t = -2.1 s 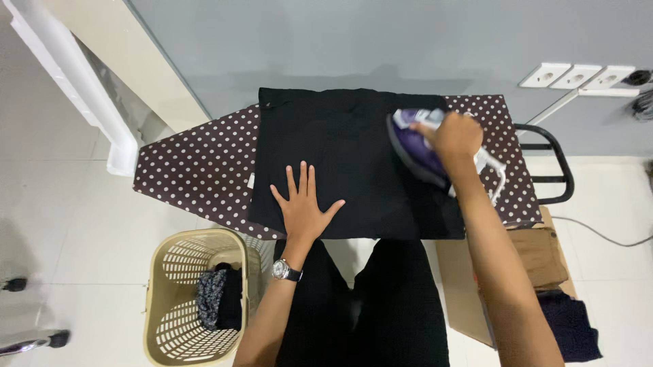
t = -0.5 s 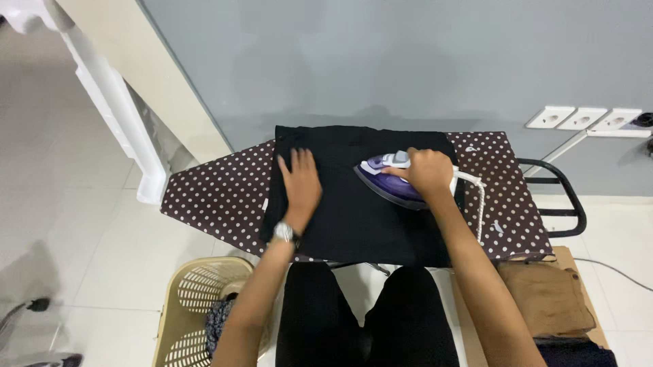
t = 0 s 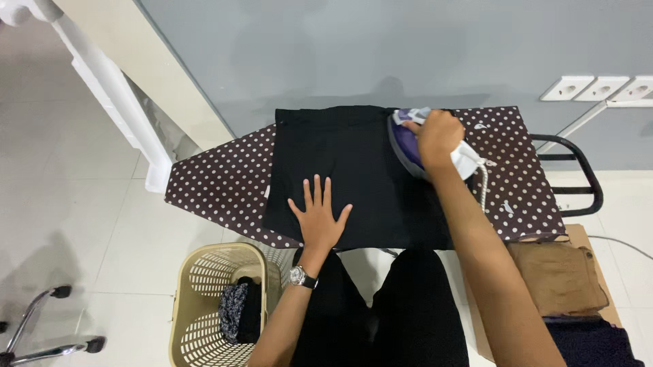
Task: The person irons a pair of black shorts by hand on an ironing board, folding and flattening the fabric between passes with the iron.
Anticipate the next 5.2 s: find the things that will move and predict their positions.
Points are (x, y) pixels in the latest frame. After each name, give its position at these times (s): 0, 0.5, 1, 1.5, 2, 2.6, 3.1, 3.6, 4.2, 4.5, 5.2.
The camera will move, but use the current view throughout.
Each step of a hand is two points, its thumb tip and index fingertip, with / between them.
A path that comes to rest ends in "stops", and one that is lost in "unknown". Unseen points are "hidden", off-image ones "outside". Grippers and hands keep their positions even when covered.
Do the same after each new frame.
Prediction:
purple and white steam iron: (426, 146) (372, 152) (360, 141) (335, 146) (335, 145) (453, 153) (355, 167) (345, 206) (443, 203) (505, 208) (546, 157)
left hand: (350, 204)/(328, 179) (352, 206)/(329, 182) (350, 207)/(329, 185) (351, 208)/(329, 186) (353, 210)/(331, 185) (352, 208)/(321, 184) (282, 206)/(278, 186) (278, 210)/(279, 189) (277, 212)/(280, 188) (278, 214)/(286, 192) (275, 212)/(283, 193)
right hand: (402, 128)/(432, 127) (353, 144)/(380, 126) (337, 129)/(366, 122) (316, 142)/(341, 121) (313, 140)/(340, 123) (436, 136)/(471, 133) (339, 164)/(361, 145) (328, 209)/(352, 188) (424, 185)/(458, 189) (487, 184)/(529, 198) (547, 175)/(560, 171)

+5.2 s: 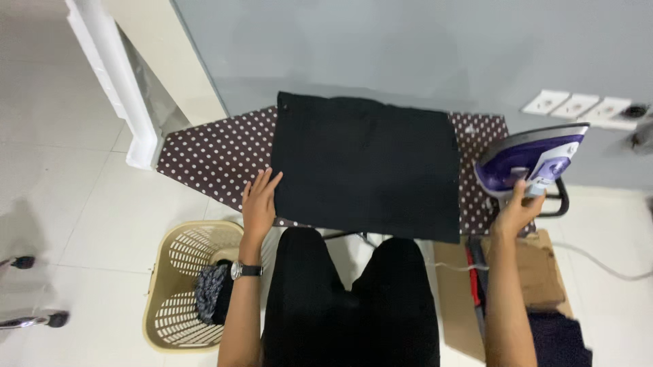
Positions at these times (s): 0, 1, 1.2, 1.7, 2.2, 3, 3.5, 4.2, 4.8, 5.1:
black shorts: (365, 165) (370, 165) (373, 171) (374, 175) (375, 171) (375, 174) (374, 176) (373, 177) (369, 165) (368, 163)
left hand: (271, 191)/(281, 172) (284, 211)/(291, 195) (281, 221)/(287, 214) (296, 160)/(292, 163) (317, 171)/(310, 157) (336, 222)/(329, 183) (302, 175)/(304, 166) (341, 208)/(338, 182) (341, 197)/(331, 169) (327, 185)/(307, 167)
right hand: (524, 178)/(535, 176) (447, 233)/(429, 216) (462, 248)/(439, 234) (463, 178)/(463, 167) (415, 184)/(430, 162) (423, 216)/(439, 188) (450, 180)/(448, 172) (396, 204)/(411, 181) (396, 183)/(403, 158) (423, 172)/(435, 159)

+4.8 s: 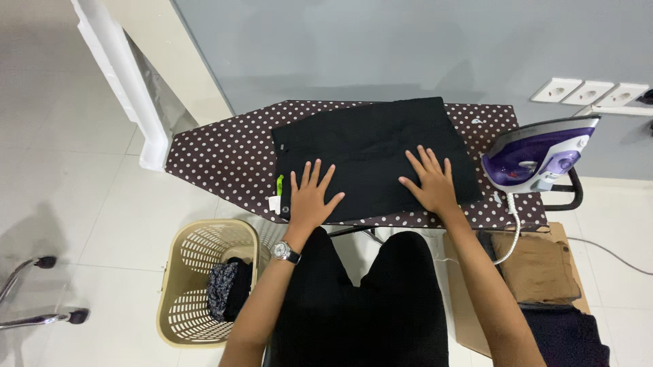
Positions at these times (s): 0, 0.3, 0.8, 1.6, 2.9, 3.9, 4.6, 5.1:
purple and white steam iron: (535, 156) (535, 156) (535, 156) (535, 156) (535, 156) (535, 156) (432, 173) (339, 197)
left hand: (344, 194)/(333, 167) (329, 183)/(310, 165) (285, 135)/(271, 125) (271, 139)/(261, 123) (314, 151)/(315, 135) (283, 158)/(285, 143) (276, 184)/(282, 170) (274, 184)/(282, 171)
right hand: (400, 179)/(406, 153) (428, 167)/(440, 153) (445, 111)/(453, 104) (447, 102)/(451, 96) (407, 136)/(403, 120) (524, 168)/(569, 173) (438, 174)/(457, 167) (329, 193)/(348, 181)

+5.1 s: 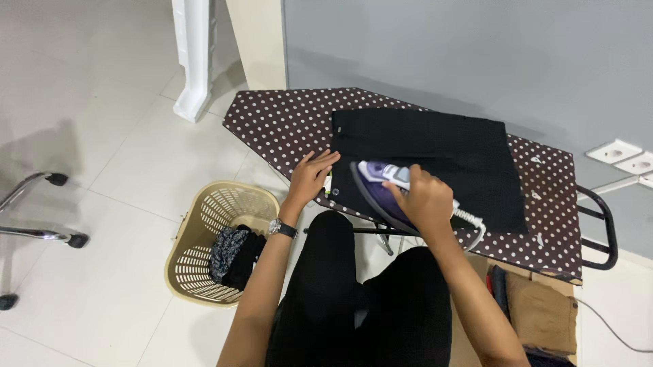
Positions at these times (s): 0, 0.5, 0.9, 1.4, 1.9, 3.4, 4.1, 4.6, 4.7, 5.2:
purple and white steam iron: (398, 196) (403, 199) (455, 214) (532, 231) (523, 225) (430, 208) (529, 212) (601, 175) (595, 188) (597, 203)
left hand: (329, 165)/(341, 154) (324, 168)/(344, 156) (392, 188)/(388, 158) (401, 201)/(398, 172) (400, 200)/(397, 171) (340, 171)/(340, 153) (408, 200)/(410, 172) (409, 199)/(410, 171) (408, 200)/(409, 172) (403, 198)/(406, 172)
right hand: (387, 189)/(410, 183) (394, 190)/(419, 186) (445, 201)/(472, 204) (523, 206)/(556, 220) (521, 208)/(549, 209) (418, 207)/(444, 197) (522, 187)/(557, 202) (618, 187)/(619, 198) (601, 206)/(615, 215) (587, 218)/(627, 238)

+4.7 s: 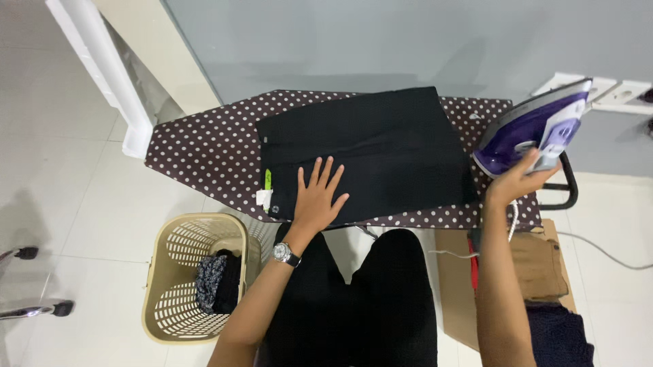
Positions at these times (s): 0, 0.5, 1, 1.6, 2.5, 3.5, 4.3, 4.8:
purple and white steam iron: (529, 133) (531, 149) (529, 149) (529, 149) (529, 149) (529, 149) (512, 135) (410, 173)
black shorts: (365, 158) (365, 158) (359, 163) (363, 175) (368, 179) (364, 183) stops
left hand: (348, 194)/(343, 165) (342, 194)/(340, 166) (280, 128)/(275, 103) (279, 149)/(285, 139) (299, 211)/(290, 196) (336, 190)/(317, 158) stops
right hand: (537, 151)/(553, 155) (523, 167)/(566, 178) (410, 109)/(402, 83) (461, 134)/(459, 130) (456, 202)/(453, 200) (412, 169)/(441, 152) (515, 145)/(540, 143) (411, 164)/(433, 163)

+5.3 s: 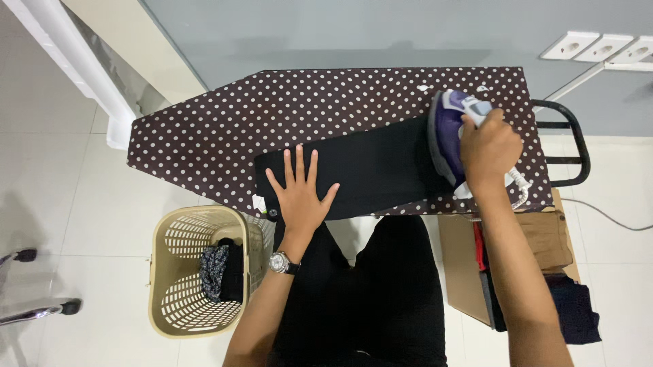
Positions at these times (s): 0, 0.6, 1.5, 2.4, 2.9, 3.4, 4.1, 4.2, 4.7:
purple and white steam iron: (462, 140) (469, 135) (406, 162) (325, 186) (450, 164) (491, 157) (342, 173) (334, 174) (320, 180)
left hand: (338, 182)/(316, 151) (338, 183)/(316, 152) (327, 182)/(307, 153) (267, 192)/(251, 167) (270, 191)/(254, 167) (268, 192)/(253, 167) (264, 193)/(247, 169) stops
right hand: (464, 123)/(495, 121) (463, 116)/(496, 122) (405, 157)/(428, 145) (322, 183)/(345, 166) (440, 145)/(473, 147) (485, 137)/(520, 141) (339, 167)/(361, 149) (330, 168)/(353, 150) (316, 167)/(340, 150)

